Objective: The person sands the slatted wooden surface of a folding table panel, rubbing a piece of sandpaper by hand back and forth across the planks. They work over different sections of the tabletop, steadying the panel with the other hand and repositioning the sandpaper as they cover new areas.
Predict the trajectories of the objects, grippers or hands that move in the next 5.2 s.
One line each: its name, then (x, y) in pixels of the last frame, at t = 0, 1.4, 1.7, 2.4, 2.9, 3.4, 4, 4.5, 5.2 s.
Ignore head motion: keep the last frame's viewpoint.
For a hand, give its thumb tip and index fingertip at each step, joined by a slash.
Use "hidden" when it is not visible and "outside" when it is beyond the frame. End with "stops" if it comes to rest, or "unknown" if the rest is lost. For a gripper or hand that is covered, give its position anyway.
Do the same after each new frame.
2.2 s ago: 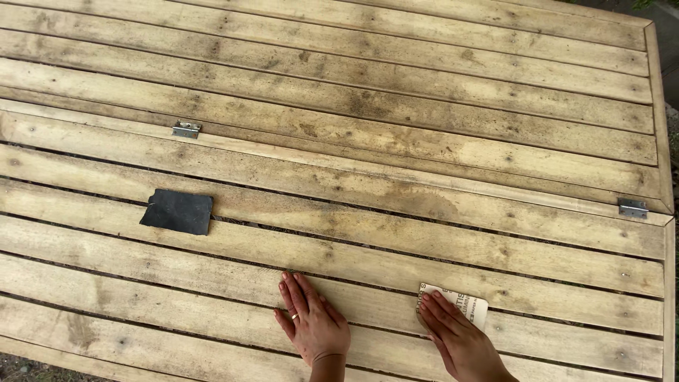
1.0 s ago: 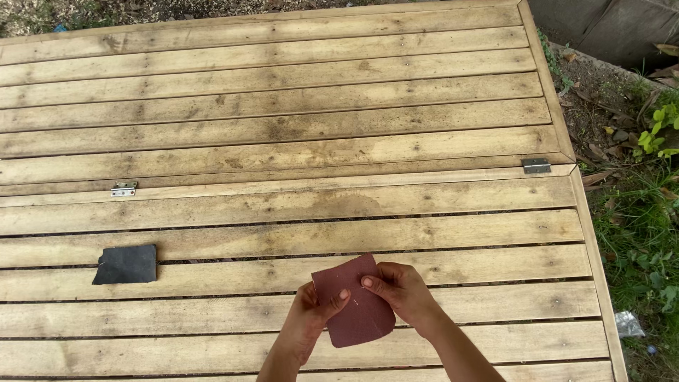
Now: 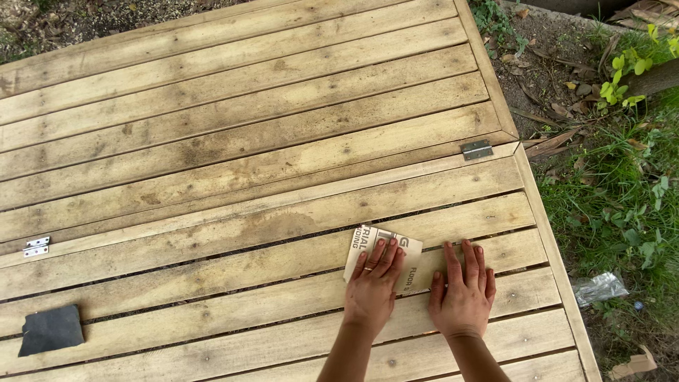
red sandpaper with printed beige backing: (383, 258) (394, 248) (169, 291) (207, 268) (359, 212) (275, 207) (182, 199) (112, 278) (140, 264)
left hand: (383, 284)/(392, 254) (393, 266)/(399, 243) (202, 286)/(196, 269) (223, 277)/(227, 251) (358, 225)/(361, 201) (285, 222)/(286, 194) (214, 210)/(201, 189) (143, 266)/(130, 257) (175, 256)/(168, 241)
right hand: (440, 273)/(449, 242) (439, 274)/(454, 246) (439, 273)/(453, 246) (451, 266)/(462, 239) (394, 242)/(398, 211) (391, 246)/(398, 217) (387, 246)/(394, 218) (387, 245)/(393, 216) (391, 246)/(399, 215)

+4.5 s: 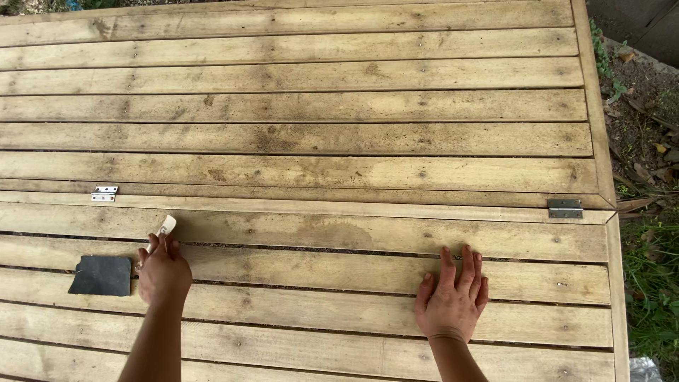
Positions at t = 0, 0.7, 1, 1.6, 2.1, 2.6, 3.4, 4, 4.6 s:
red sandpaper with printed beige backing: (159, 236) (186, 228) (401, 240) (415, 231) (194, 249) (370, 230) (473, 245) (532, 234) (480, 224)
left hand: (188, 231)/(178, 219) (220, 230)/(215, 212) (394, 258)/(401, 231) (416, 248)/(421, 221) (228, 251)/(222, 231) (374, 254)/(387, 230) (429, 267)/(406, 262) (381, 291)/(343, 282) (378, 286)/(341, 278)
right hand: (430, 275)/(444, 247) (434, 276)/(451, 248) (435, 277)/(451, 248) (429, 277)/(454, 251) (439, 279)/(455, 252) (429, 281)/(446, 253) (479, 257)/(464, 238) (506, 260)/(487, 234) (462, 256)/(437, 232)

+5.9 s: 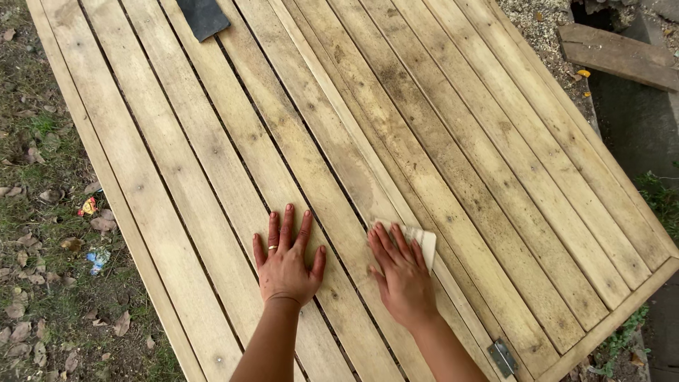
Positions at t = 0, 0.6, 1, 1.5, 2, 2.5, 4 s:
red sandpaper with printed beige backing: (406, 245) (399, 211) (438, 270) (446, 297) (448, 310) (454, 323) (427, 263)
right hand: (374, 270)/(373, 237) (371, 232)/(375, 202) (405, 278)/(412, 250) (407, 290)/(414, 260) (408, 309)/(413, 277) (412, 319)/(411, 287) (391, 263)/(391, 235)

